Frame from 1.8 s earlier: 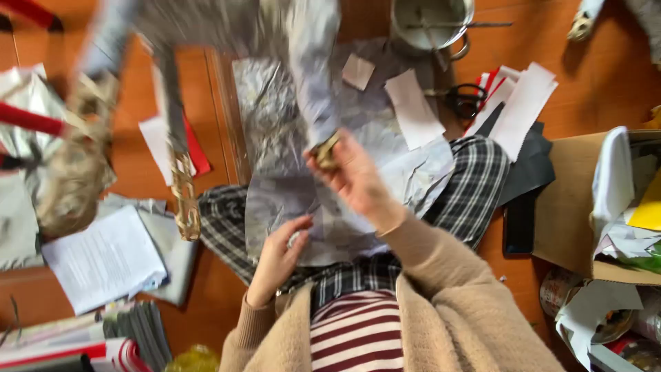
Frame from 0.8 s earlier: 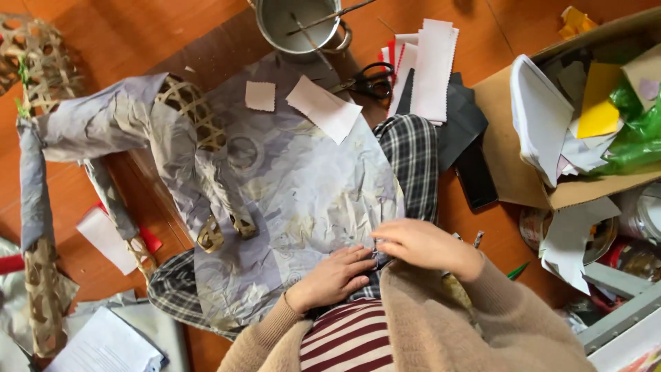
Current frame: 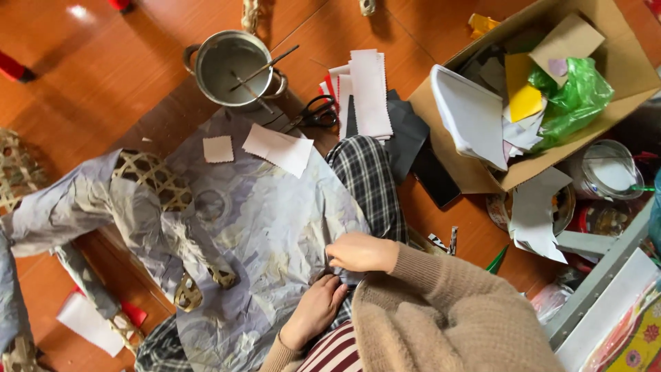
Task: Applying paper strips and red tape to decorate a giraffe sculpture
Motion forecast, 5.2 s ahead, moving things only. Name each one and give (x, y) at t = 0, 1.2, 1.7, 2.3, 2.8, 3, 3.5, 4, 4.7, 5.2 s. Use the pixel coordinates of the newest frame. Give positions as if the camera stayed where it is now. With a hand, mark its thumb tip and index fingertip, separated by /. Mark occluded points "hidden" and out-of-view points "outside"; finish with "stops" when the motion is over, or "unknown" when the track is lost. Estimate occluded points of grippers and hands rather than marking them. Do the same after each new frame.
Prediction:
paper-covered bamboo giraffe frame: (88, 198) (68, 209) (85, 196) (93, 199) (82, 198) (79, 197) (69, 208) stops
small black paper piece: hidden hidden hidden hidden (426, 140) (423, 143) (284, 210) (259, 249) (237, 258) (225, 262)
creased black paper sheet: hidden hidden hidden hidden hidden hidden hidden (389, 184) (412, 217) (412, 217)
left hand: (347, 286)/(343, 287) (163, 287)/(160, 276) (175, 264)/(196, 257) (182, 290)/(207, 265) (204, 271)/(211, 255) (217, 274)/(221, 260) (293, 269)/(262, 234) (237, 263)/(250, 260) (221, 273)/(236, 259) (170, 322)/(203, 282)
right hand: (332, 265)/(341, 258) (277, 234)/(268, 227) (423, 144)/(424, 145) (427, 154)/(428, 155) (451, 155)/(455, 150) (442, 157)/(457, 139) (298, 243)/(302, 231) (403, 163)/(422, 171) (254, 248)/(230, 239) (247, 246)/(249, 247)

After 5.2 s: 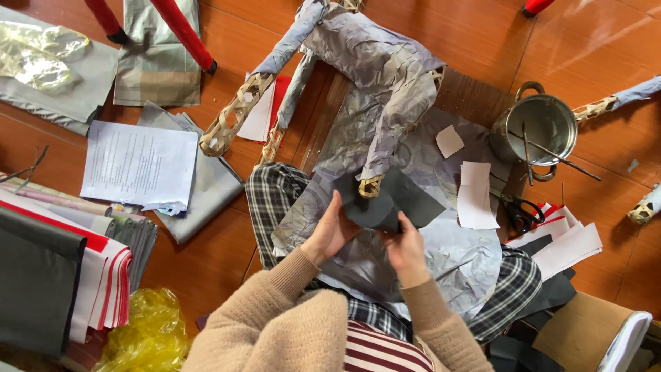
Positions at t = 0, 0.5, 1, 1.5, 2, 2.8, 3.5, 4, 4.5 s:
paper-covered bamboo giraffe frame: (374, 54) (374, 54) (374, 54) (374, 54) (374, 54) (378, 58) (374, 71) stops
small black paper piece: (387, 202) (366, 191) (365, 178) (367, 188) (369, 183) (388, 197) (372, 201) (368, 194) (366, 194)
left hand: (338, 185)/(364, 191) (335, 179)/(351, 186) (361, 193)/(362, 174) (375, 190)/(368, 186) (365, 184)/(361, 182) (395, 172)/(388, 162) (386, 183)/(383, 177) (383, 184)/(389, 174) (380, 183)/(388, 173)
right hand: (401, 211)/(395, 210) (402, 222)/(450, 187) (387, 177)/(389, 180) (383, 178)/(381, 181) (388, 173)/(388, 183) (420, 196)/(425, 174) (383, 188)/(389, 171) (467, 205)/(474, 195) (539, 264)/(571, 278)

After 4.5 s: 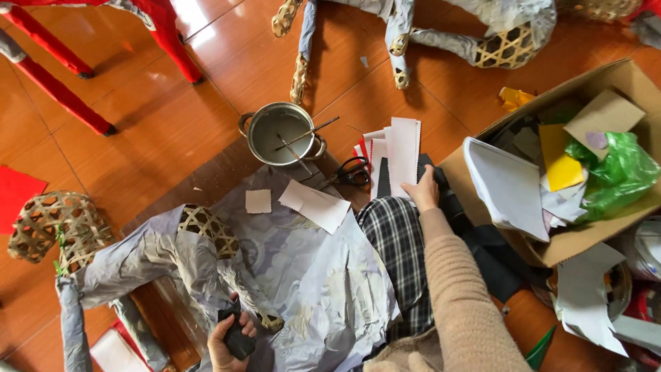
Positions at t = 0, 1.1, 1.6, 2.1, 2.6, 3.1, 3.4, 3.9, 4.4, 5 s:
small black paper piece: (237, 334) (239, 332) (242, 326) (240, 336) (227, 316) (231, 329) (233, 339) (233, 344) (229, 342) (222, 338)
bunch of black paper sheets: (434, 184) (424, 205) (452, 214) (495, 292) (517, 311) stops
cardboard box of paper scraps: (558, 163) (558, 163) (558, 163) (558, 163) (576, 166) (613, 136) (580, 160) stops
stack of white paper strips: (404, 155) (404, 155) (404, 155) (404, 155) (404, 155) (404, 155) (404, 155) (404, 155) (377, 125) (437, 140)
left hand: (233, 317)/(236, 295) (234, 315)/(237, 293) (235, 311)/(239, 290) (232, 318)/(237, 296) (229, 302)/(236, 283) (224, 311)/(230, 295) (225, 322)/(231, 302) (227, 325)/(231, 302) (224, 323)/(229, 302) (219, 320)/(223, 299)
right hand: (403, 185)/(427, 166) (423, 198)/(431, 188) (464, 221)/(473, 228) (517, 301)/(525, 304) (502, 242)/(527, 236) (590, 210)/(600, 216) (481, 246)/(484, 240) (451, 243)/(469, 227) (374, 163)/(380, 142) (442, 180)/(435, 162)

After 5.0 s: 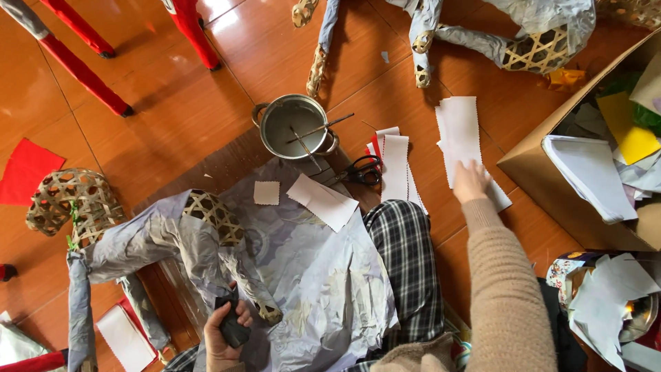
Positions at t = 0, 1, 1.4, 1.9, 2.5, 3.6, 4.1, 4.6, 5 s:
small black paper piece: (231, 323) (231, 323) (218, 328) stops
long red strip with white backing: (397, 170) (390, 168) (437, 178) (365, 334) (465, 349) (395, 319) (320, 323) (326, 318) (322, 306)
left hand: (229, 305)/(234, 285) (226, 301)/(231, 283) (198, 299)/(157, 300) (343, 362)/(345, 321) outside (342, 336)/(312, 295) (329, 350)/(310, 314) (320, 341)/(310, 317) (297, 349)/(298, 333)
right hand: (464, 185)/(458, 165) (400, 144)/(402, 142) (470, 167)/(468, 167) (367, 320)/(375, 336) (432, 319)/(424, 309) (484, 307)/(485, 292) (306, 329)/(309, 304) (302, 324)/(304, 299) (310, 305)/(298, 276)

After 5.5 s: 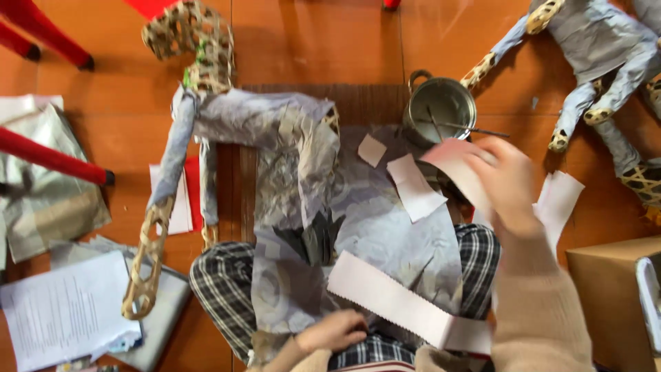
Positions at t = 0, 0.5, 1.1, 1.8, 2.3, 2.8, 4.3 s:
long red strip with white backing: (465, 176) (469, 198) (390, 219) (383, 227) (389, 221) (390, 218) (397, 218)
left hand: (365, 336)/(366, 331) (338, 308)/(346, 308) (294, 271)/(298, 263) (297, 235)/(300, 237) (297, 231)/(300, 236) (314, 266)/(301, 225) (342, 241)/(322, 218)
right hand: (468, 156)/(470, 152) (413, 129)/(411, 126) (358, 253)/(340, 240) (349, 245)/(352, 278) (339, 230)/(342, 222) (337, 228)/(341, 219) (307, 218)/(314, 220)

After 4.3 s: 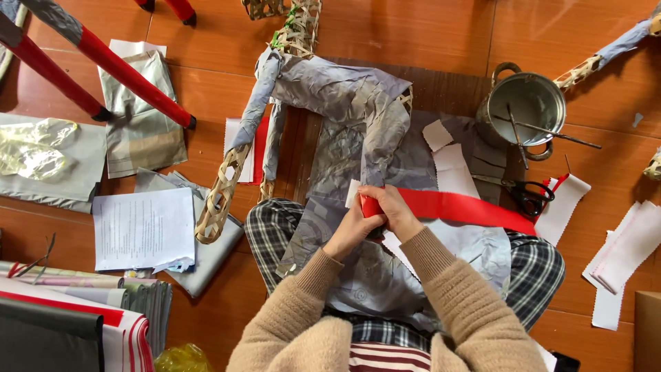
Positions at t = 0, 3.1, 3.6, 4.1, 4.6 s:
paper-covered bamboo giraffe frame: (343, 91) (324, 94) (323, 94) (326, 92) (332, 91)
long red strip with white backing: (449, 207) (392, 194) (391, 198) (373, 178) (366, 191)
left hand: (389, 217)/(372, 193) (377, 197)/(360, 184) (375, 197)/(360, 184) (372, 195)/(355, 179) (368, 208)/(342, 172)

